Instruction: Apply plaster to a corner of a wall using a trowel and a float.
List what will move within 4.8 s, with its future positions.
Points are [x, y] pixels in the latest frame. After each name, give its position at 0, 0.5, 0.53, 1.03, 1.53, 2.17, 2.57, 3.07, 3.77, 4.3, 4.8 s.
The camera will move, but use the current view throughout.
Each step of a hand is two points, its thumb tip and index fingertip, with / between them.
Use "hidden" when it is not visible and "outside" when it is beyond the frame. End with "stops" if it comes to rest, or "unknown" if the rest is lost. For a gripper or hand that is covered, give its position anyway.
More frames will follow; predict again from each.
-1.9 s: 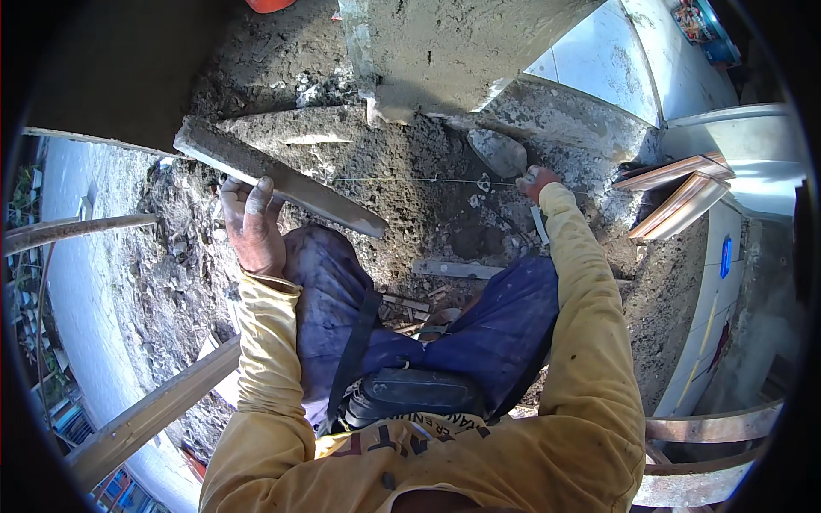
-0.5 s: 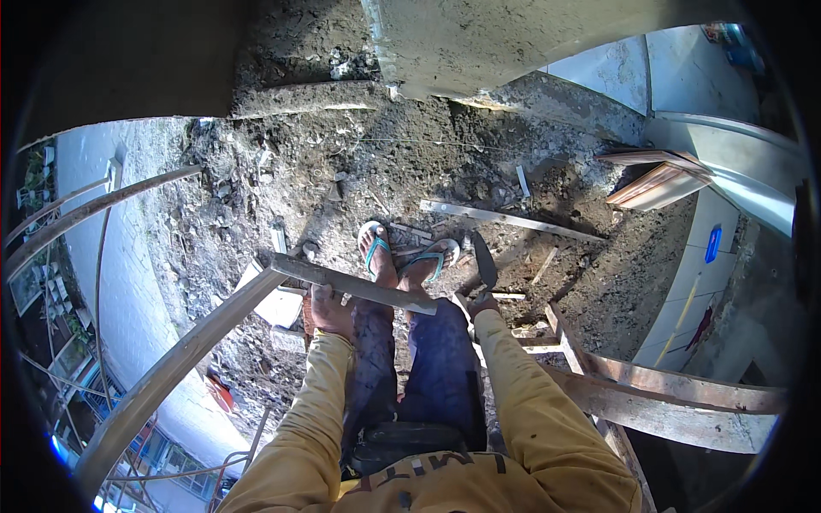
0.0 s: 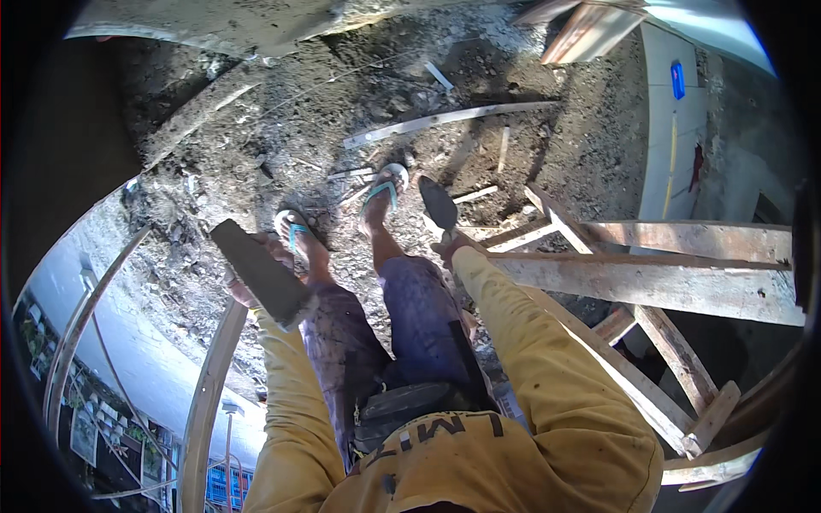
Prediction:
long wooden plastering float: [260, 272] [273, 238] [275, 238] [261, 253] [246, 200] [248, 187] stops
steel trowel with wooden handle: [439, 208] [440, 230] [439, 226] [353, 100] [363, 126] [364, 72] [384, 59] [414, 69] [467, 174] [403, 210] [396, 366]
left hand: [246, 253]/[264, 221] [249, 223]/[280, 223] [251, 225]/[279, 226] [278, 237]/[271, 241] [266, 201]/[247, 201] [297, 244]/[288, 242] [315, 290]/[306, 280] [325, 293]/[316, 282] [319, 284]/[313, 272] [299, 298]/[291, 269] [280, 307]/[277, 282]
right hand: [447, 243]/[461, 238] [420, 262]/[436, 258] [417, 258]/[433, 252] [367, 139]/[380, 131] [370, 162]/[377, 150] [360, 112]/[371, 104] [355, 79]/[365, 81] [374, 80]/[389, 90] [441, 213]/[463, 198] [388, 255]/[411, 246] [374, 379]/[384, 382]

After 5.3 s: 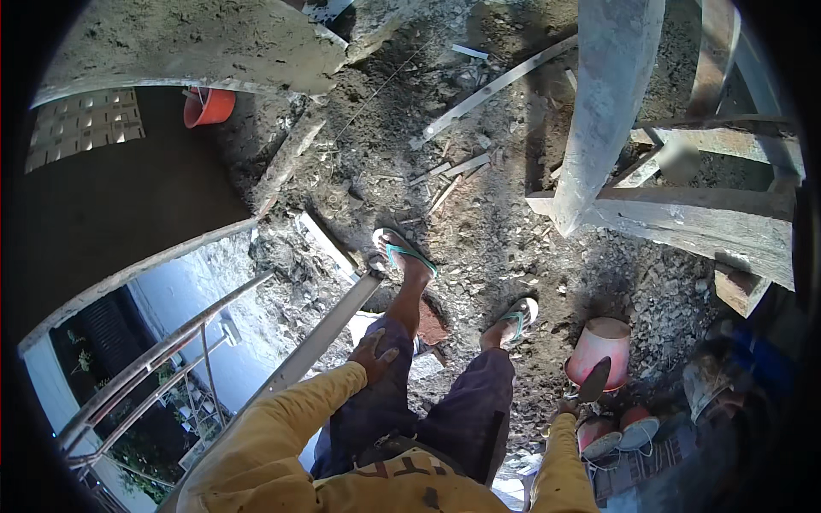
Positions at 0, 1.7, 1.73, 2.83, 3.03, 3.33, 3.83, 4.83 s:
steel trowel with wooden handle: [593, 383] [546, 263] [545, 261] [416, 198] [436, 180] [507, 152] [471, 146] [367, 114]
mortar-stained red bucket with teal grip: [600, 354] [474, 285] [464, 285] [380, 235] [354, 247] [297, 269] [310, 246] [445, 218]
left hand: [397, 353]/[383, 331] [456, 306]/[445, 299] [447, 296]/[436, 291] [334, 251]/[339, 266] [295, 266]/[302, 280] [297, 255]/[298, 269] [335, 225]/[328, 228] [367, 218]/[366, 234]
right hand: [566, 400]/[582, 400] [513, 286]/[515, 290] [513, 279]/[513, 284] [425, 227]/[439, 220] [447, 213]/[461, 208] [517, 186]/[532, 180] [484, 170]/[501, 159] [380, 99]/[385, 92]

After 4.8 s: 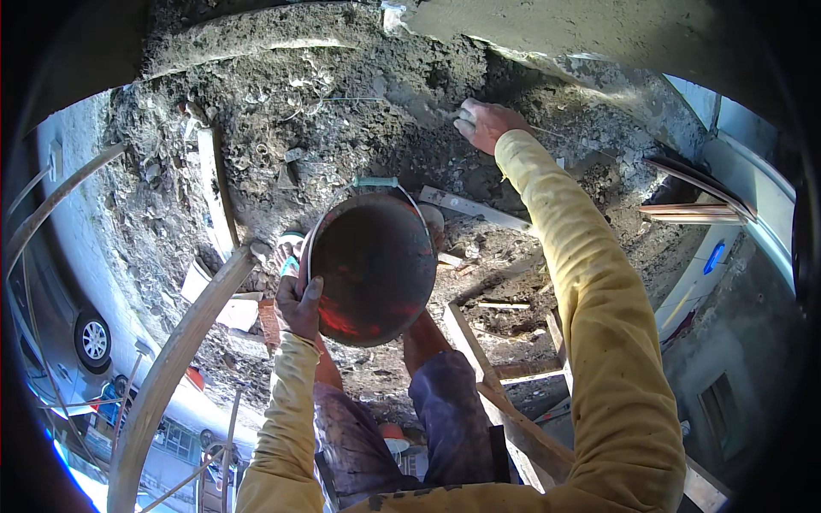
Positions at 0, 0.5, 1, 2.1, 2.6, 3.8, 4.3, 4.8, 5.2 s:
steel trowel with wooden handle: [421, 106] [454, 85] [431, 154] [491, 89] [484, 88] [452, 101] [467, 100] [466, 94] [488, 81]
mortar-stained red bucket with teal grip: [368, 267] [371, 263] [351, 224] [347, 235] [356, 232] [347, 234] stops
left hand: [316, 278]/[301, 297] [322, 271]/[307, 290] [298, 247]/[295, 236] [290, 264]/[282, 252] [295, 256]/[296, 264] [285, 262]/[275, 246] [283, 265]/[270, 250] stops
right hand: [459, 125]/[469, 115] [488, 105]/[499, 96] [481, 201]/[487, 183] [530, 105]/[537, 91] [512, 102]/[518, 90] [494, 122]/[498, 109] [511, 116]/[512, 99] [513, 112]/[514, 95] [528, 103]/[534, 85]

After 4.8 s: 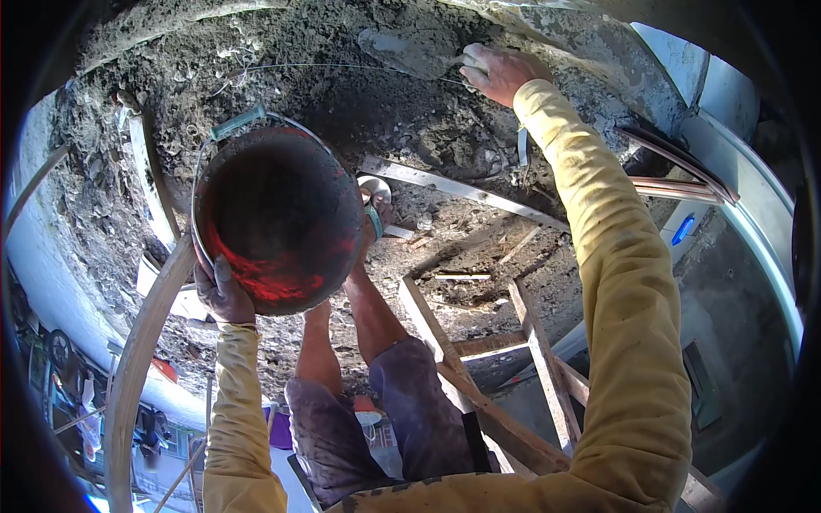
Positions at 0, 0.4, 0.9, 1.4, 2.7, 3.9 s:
steel trowel with wooden handle: [413, 53] [440, 38] [355, 126] [322, 45] [320, 211] [309, 219]
mortar-stained red bucket with teal grip: [278, 219] [276, 220] [275, 222] [275, 223] [277, 230] [299, 229]
left hand: [216, 258]/[201, 239] [214, 259]/[200, 239] [223, 256]/[214, 240] [220, 257]/[210, 239] [234, 255]/[233, 254] [258, 264]/[247, 269]
right hand: [467, 72]/[470, 54] [485, 61]/[494, 43] [423, 164]/[423, 140] [373, 67]/[386, 56] [313, 248]/[315, 240] [310, 271]/[320, 268]

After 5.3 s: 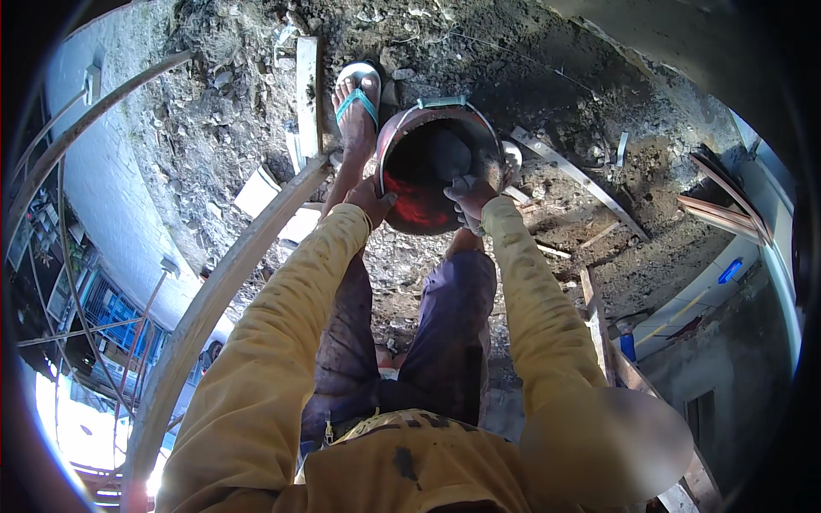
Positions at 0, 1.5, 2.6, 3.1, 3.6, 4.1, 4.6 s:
steel trowel with wooden handle: [448, 156] [431, 177] [422, 153] [425, 172] [483, 179] [443, 191] [577, 126]
mortar-stained red bucket with teal grip: [439, 168] [421, 166] [423, 166] [417, 166] stops
left hand: [393, 198]/[384, 180] [366, 135]/[355, 132] [365, 135]/[352, 138] [365, 141]/[354, 137] [309, 158]/[306, 155] [325, 226]/[316, 217] [333, 272]/[322, 250]
right hand: [444, 189]/[450, 188] [400, 190]/[404, 194] [402, 191]/[403, 186] [414, 241]/[414, 227] [446, 205]/[454, 204] [448, 255]/[457, 233] [521, 113]/[516, 115]

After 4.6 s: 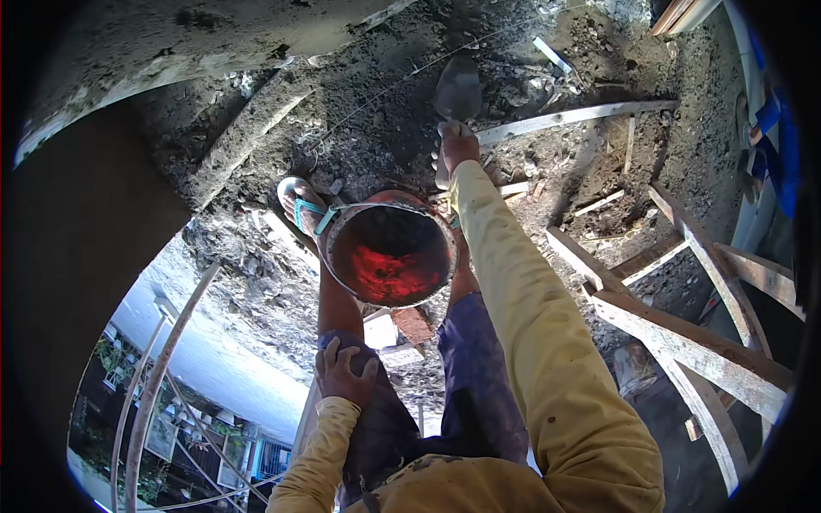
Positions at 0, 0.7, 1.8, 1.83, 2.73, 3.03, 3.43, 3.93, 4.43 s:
steel trowel with wooden handle: [458, 95] [392, 87] [454, 130] [458, 134] [386, 222] [358, 258] stops
left hand: [354, 375]/[337, 364] [321, 371]/[310, 363] [326, 345]/[316, 338] [324, 345]/[314, 337] [317, 332]/[314, 328] [311, 322]/[312, 318] [296, 325]/[299, 320] [282, 334]/[282, 329] [287, 326]/[286, 316]
right hand: [410, 137]/[415, 139] [361, 114]/[366, 117] [441, 178]/[453, 168] [438, 180]/[447, 171] [243, 193]/[254, 183] outside unknown

